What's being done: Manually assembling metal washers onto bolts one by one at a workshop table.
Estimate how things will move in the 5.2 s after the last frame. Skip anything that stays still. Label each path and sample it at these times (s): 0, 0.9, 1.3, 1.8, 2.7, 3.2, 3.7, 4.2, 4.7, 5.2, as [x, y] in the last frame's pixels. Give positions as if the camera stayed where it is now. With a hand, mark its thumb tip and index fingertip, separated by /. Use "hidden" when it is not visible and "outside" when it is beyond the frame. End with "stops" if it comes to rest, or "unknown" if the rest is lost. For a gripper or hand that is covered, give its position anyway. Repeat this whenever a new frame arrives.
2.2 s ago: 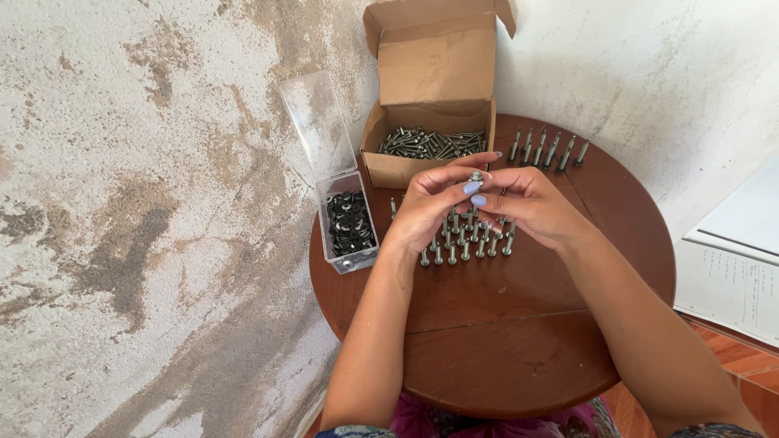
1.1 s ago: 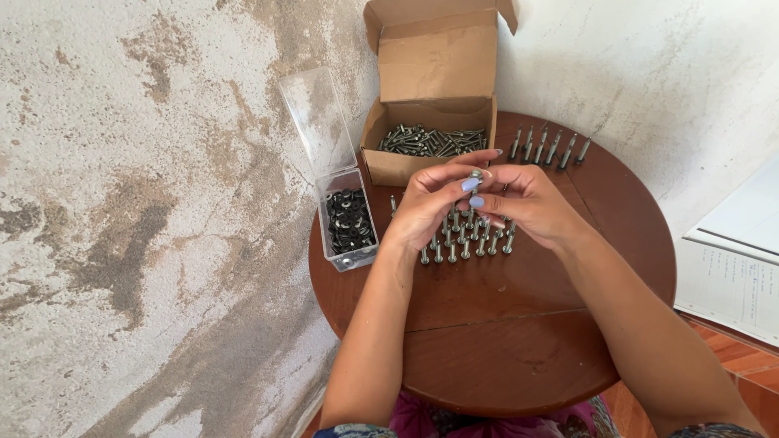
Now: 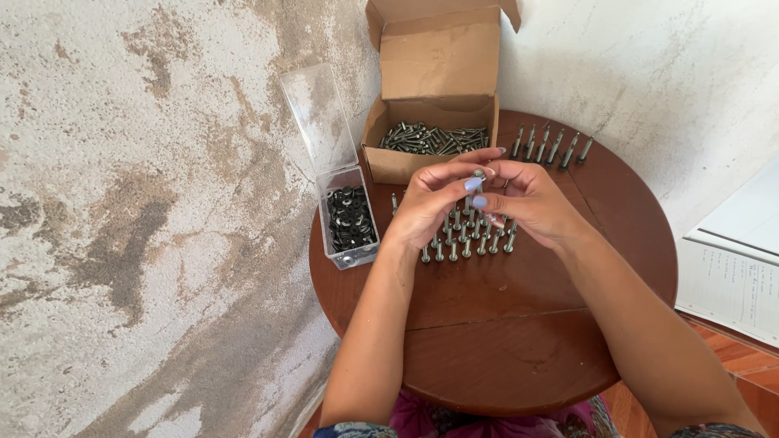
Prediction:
steel bolt with washer: [477, 190] [473, 187] [476, 187] [508, 160] [584, 155] [580, 157] stops
left hand: [478, 185]/[489, 168] [473, 179]/[484, 163] [475, 181]/[486, 166] [496, 187]/[493, 168] [490, 178]/[488, 168] [490, 177]/[487, 166] [490, 179]/[490, 167] [485, 185]/[486, 178] [449, 194]/[449, 188] [351, 219]/[357, 207]
right hand: [472, 201]/[474, 190] [470, 198]/[465, 194] [469, 201]/[472, 195] [510, 158]/[509, 150] [587, 155]/[589, 145] [583, 157]/[584, 147] [582, 155]/[585, 145] [537, 157]/[537, 144] [495, 189]/[491, 182] [498, 183]/[491, 176]

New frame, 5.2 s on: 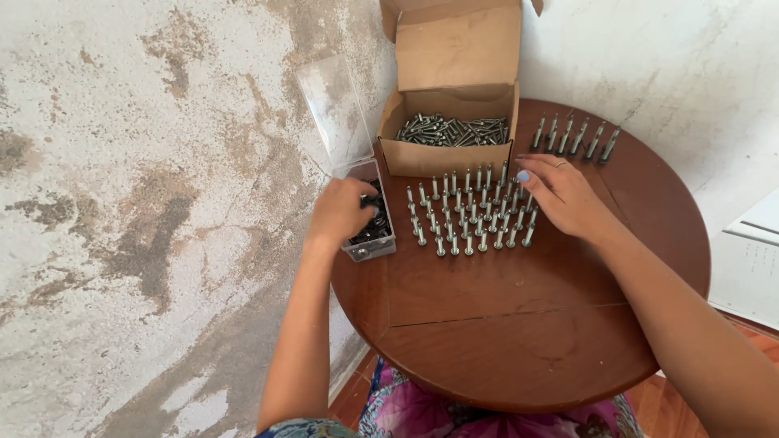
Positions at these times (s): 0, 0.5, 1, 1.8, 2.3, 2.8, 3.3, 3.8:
steel hex-head bolt: [516, 191] [542, 148] [560, 140] [478, 139] [485, 165] stops
black and silver washer: hidden hidden [379, 176] [448, 149] [464, 157] stops
left hand: [372, 210]/[377, 198] [371, 209]/[376, 199] [379, 177]/[385, 169] [456, 155]/[445, 138] [470, 164]/[462, 145] [472, 167]/[469, 148] [474, 165]/[466, 145] [474, 163]/[462, 137]
right hand: [523, 173]/[515, 165] [552, 147]/[542, 135] [541, 153]/[570, 120] [498, 154]/[491, 143] [502, 174]/[499, 166] [497, 179]/[499, 169] [494, 184]/[497, 172] [497, 176]/[502, 169]

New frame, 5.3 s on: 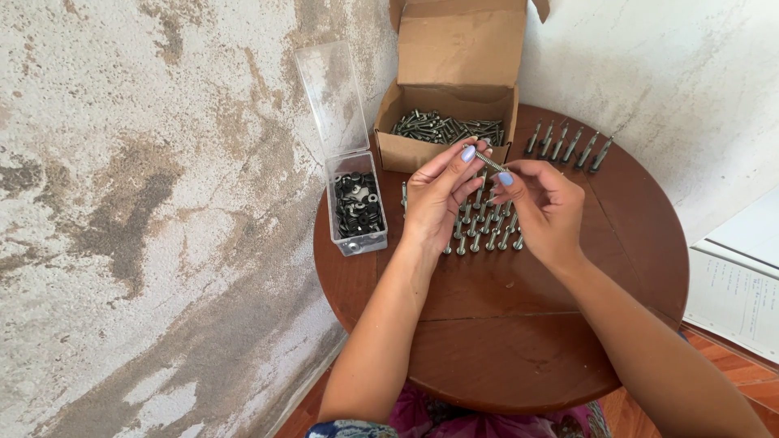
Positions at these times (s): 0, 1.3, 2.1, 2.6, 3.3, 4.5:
left hand: [471, 155]/[471, 138] [475, 155]/[479, 143] [477, 157]/[481, 144] stops
right hand: [506, 173]/[503, 168] [507, 172]/[503, 166] [498, 178]/[511, 163] [507, 172]/[502, 171] [499, 177]/[514, 163] [515, 171]/[501, 188]

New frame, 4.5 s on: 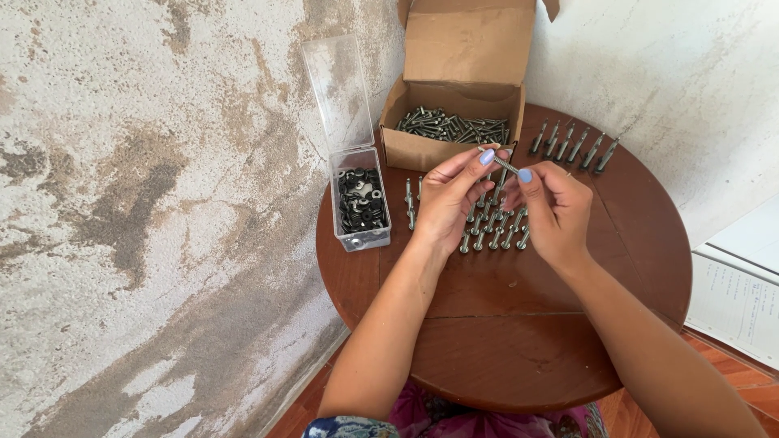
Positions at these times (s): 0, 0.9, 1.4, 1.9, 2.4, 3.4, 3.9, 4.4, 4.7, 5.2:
right hand: [523, 169]/[508, 186] [511, 174]/[513, 168] [524, 168]/[507, 185] [508, 173]/[521, 163] [517, 170]/[512, 174] [508, 174]/[519, 163] [514, 170]/[513, 166] [521, 168]/[505, 182] [506, 177]/[512, 163] [510, 173]/[518, 167]

